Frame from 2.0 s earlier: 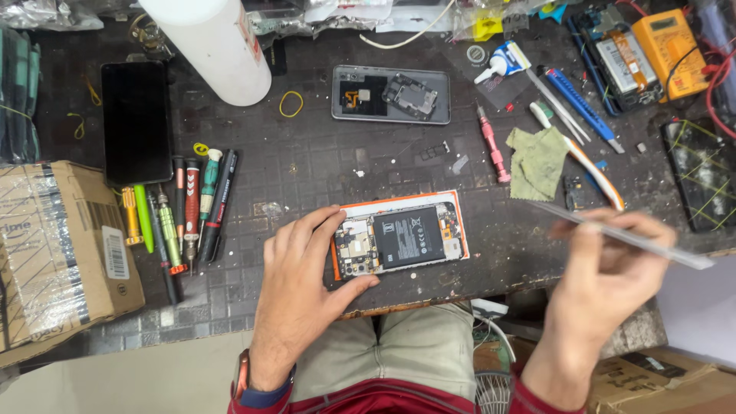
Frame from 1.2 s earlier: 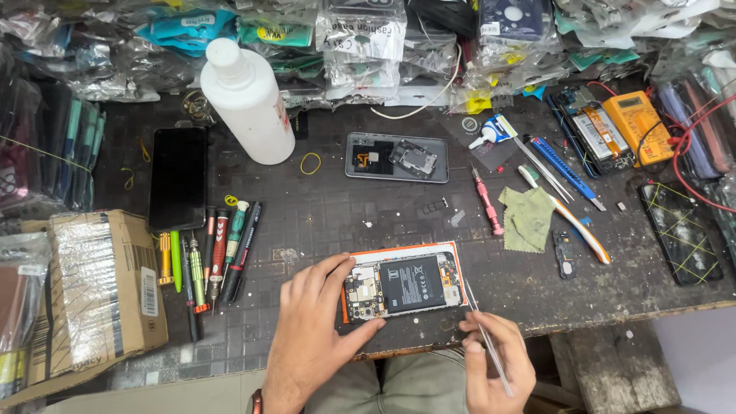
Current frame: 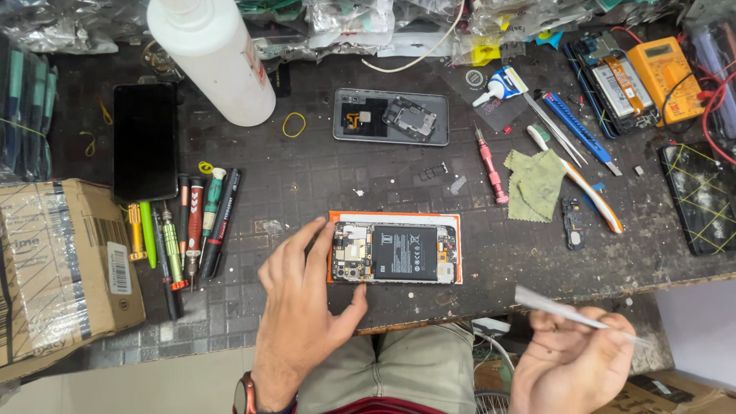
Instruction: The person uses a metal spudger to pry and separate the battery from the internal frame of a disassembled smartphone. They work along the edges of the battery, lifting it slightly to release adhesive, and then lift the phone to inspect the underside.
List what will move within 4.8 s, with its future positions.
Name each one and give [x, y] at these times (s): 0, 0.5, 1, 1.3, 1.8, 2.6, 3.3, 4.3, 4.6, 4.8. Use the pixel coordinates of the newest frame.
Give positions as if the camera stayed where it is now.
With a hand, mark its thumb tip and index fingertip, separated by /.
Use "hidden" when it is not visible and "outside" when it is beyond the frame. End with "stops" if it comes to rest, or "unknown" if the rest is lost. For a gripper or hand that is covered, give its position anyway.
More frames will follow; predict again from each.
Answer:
metal tweezers used as a spudger: [578, 316] [536, 334] [492, 326] [485, 325] [469, 332] [447, 336] [451, 338] [451, 341] [444, 339] [442, 335]
left hand: [361, 291]/[327, 228] [410, 293]/[408, 247] [412, 294]/[418, 260] [409, 294]/[416, 259] [402, 293]/[414, 261] [402, 287]/[417, 259] stops
right hand: [616, 331]/[596, 334] [503, 347]/[493, 333] [451, 304]/[468, 298] [450, 297]/[469, 300] [438, 298]/[455, 305] [430, 296]/[442, 305] [428, 301]/[448, 307] [436, 297]/[448, 308] [424, 300]/[444, 308] [424, 295]/[440, 304]

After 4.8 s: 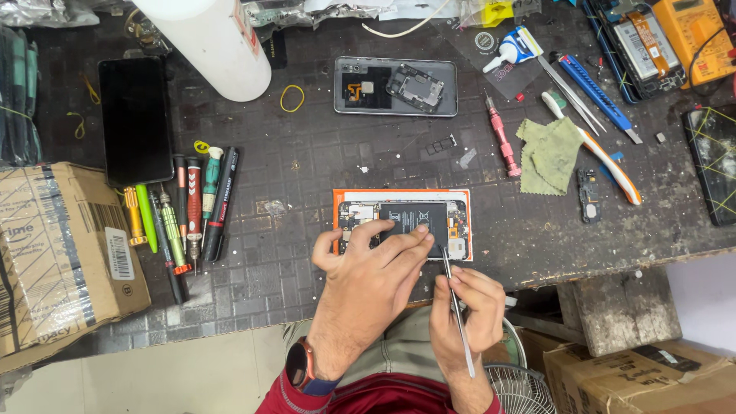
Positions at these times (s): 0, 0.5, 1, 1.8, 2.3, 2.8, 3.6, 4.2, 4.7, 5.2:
metal tweezers used as a spudger: [458, 313] [457, 311] [458, 307] [455, 305] [465, 306] [459, 303] [462, 307] [461, 284] [459, 275] [456, 265]
left hand: [418, 265]/[427, 238] [430, 261]/[447, 250] [430, 262]/[450, 239] [435, 258]/[446, 249] [424, 256]/[447, 236] [428, 252]/[448, 234] [438, 254]/[452, 259] [434, 261]/[455, 244] [437, 264]/[434, 243] [437, 264]/[436, 246]
right hand: [439, 274]/[455, 282] [438, 271]/[451, 279] [437, 274]/[454, 273] [437, 271]/[453, 268] [451, 287]/[467, 275] [442, 282]/[457, 268] [457, 324]/[460, 273] [459, 292]/[460, 271] [460, 284]/[463, 268] [454, 278]/[464, 272]

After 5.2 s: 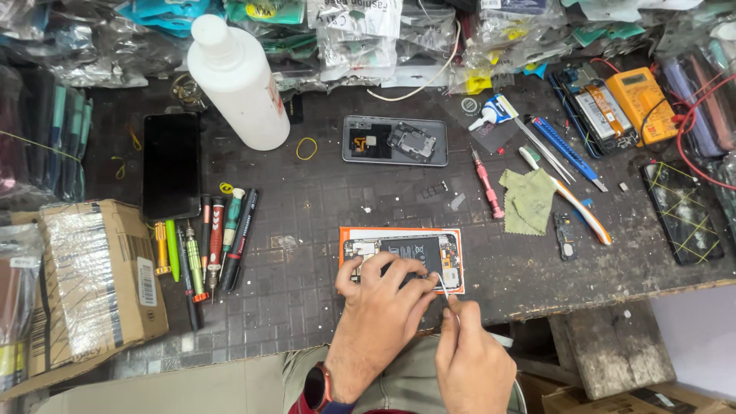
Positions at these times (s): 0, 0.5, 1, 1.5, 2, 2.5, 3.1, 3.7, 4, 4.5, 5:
metal tweezers used as a spudger: [450, 300] [452, 300] [456, 310] [454, 307] [452, 301] [457, 310] [454, 302] [460, 310] [457, 303] [463, 318] [454, 304]
right hand: [448, 312]/[456, 306] [455, 309]/[460, 303] [448, 313]/[453, 300] [444, 314]/[455, 295] [452, 310]/[456, 302] [447, 313]/[462, 291] [455, 310]/[461, 305] [451, 317]/[459, 298] [455, 316]/[462, 311] [452, 314]/[465, 297] [452, 314]/[461, 312]

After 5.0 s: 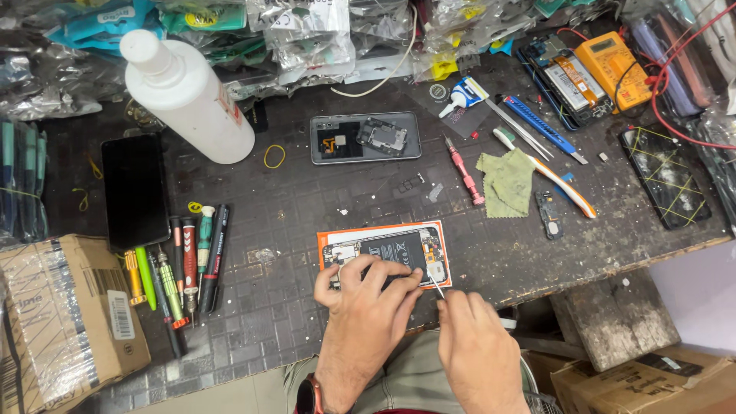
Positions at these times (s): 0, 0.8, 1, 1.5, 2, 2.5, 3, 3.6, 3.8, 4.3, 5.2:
metal tweezers used as a spudger: [443, 298] [444, 300] [442, 300] [447, 304] [454, 314] [452, 305] [448, 303] [447, 304] [451, 311] [453, 327] [442, 340]
left hand: [417, 295]/[417, 275] [418, 295]/[417, 275] [417, 295]/[417, 275] [418, 294]/[417, 274] [417, 294]/[417, 274] [418, 295]/[417, 275] [418, 294]/[417, 274] [418, 295]/[417, 275] [422, 303]/[434, 283] [415, 305]/[443, 301] [414, 317]/[440, 315]
right hand: [442, 308]/[451, 305] [443, 308]/[455, 314] [439, 305]/[449, 305] [441, 306]/[450, 303] [441, 310]/[459, 303] [447, 306]/[454, 298] [446, 306]/[454, 304] [444, 306]/[448, 296] [444, 308]/[457, 292] [449, 341]/[461, 325] [444, 368]/[458, 354]

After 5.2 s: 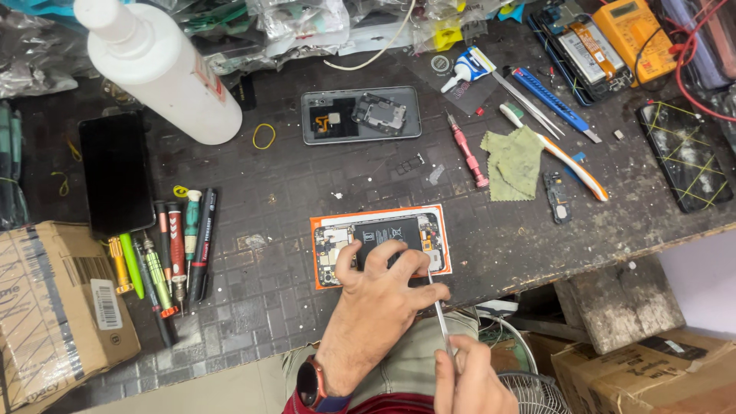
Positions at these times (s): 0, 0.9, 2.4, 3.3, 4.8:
metal tweezers used as a spudger: [443, 324] [445, 316] [454, 299] [448, 296] [439, 315]
left hand: [414, 302]/[441, 300] [426, 298]/[418, 263] [427, 286]/[423, 268] [428, 288]/[419, 275] [413, 303]/[422, 277]
right hand: [445, 352]/[459, 339] [447, 339]/[451, 323] [456, 310]/[460, 305] [451, 308]/[456, 303] [447, 327]/[446, 320]

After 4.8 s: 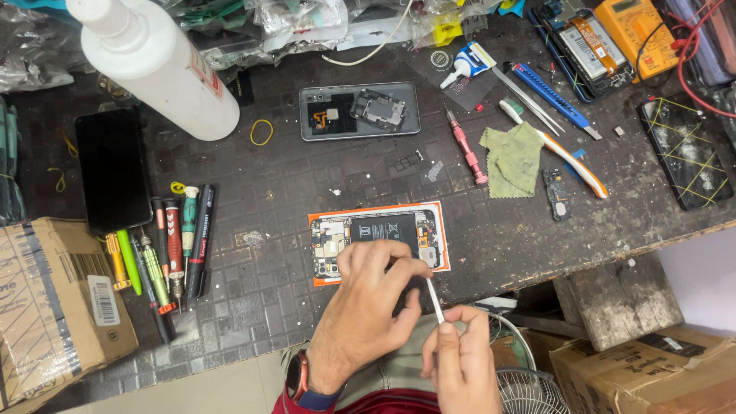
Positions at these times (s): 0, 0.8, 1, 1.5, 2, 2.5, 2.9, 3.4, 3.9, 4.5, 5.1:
left hand: [412, 298]/[422, 272] [397, 302]/[414, 279] [422, 314]/[420, 284] [425, 310]/[433, 307] [430, 307]/[444, 273] [429, 306]/[431, 301] [426, 306]/[432, 304] [424, 305]/[434, 299] [422, 305]/[435, 300] [427, 305]/[425, 275] [424, 305]/[430, 302]
right hand: [447, 323]/[445, 316] [430, 323]/[437, 357] [442, 315]/[463, 356] [445, 334]/[426, 347] [446, 351]/[439, 368] [437, 345]/[448, 382] [440, 368]/[439, 362] [456, 341]/[450, 376] [446, 363]/[451, 349] [449, 350]/[462, 381] [435, 373]/[447, 358]

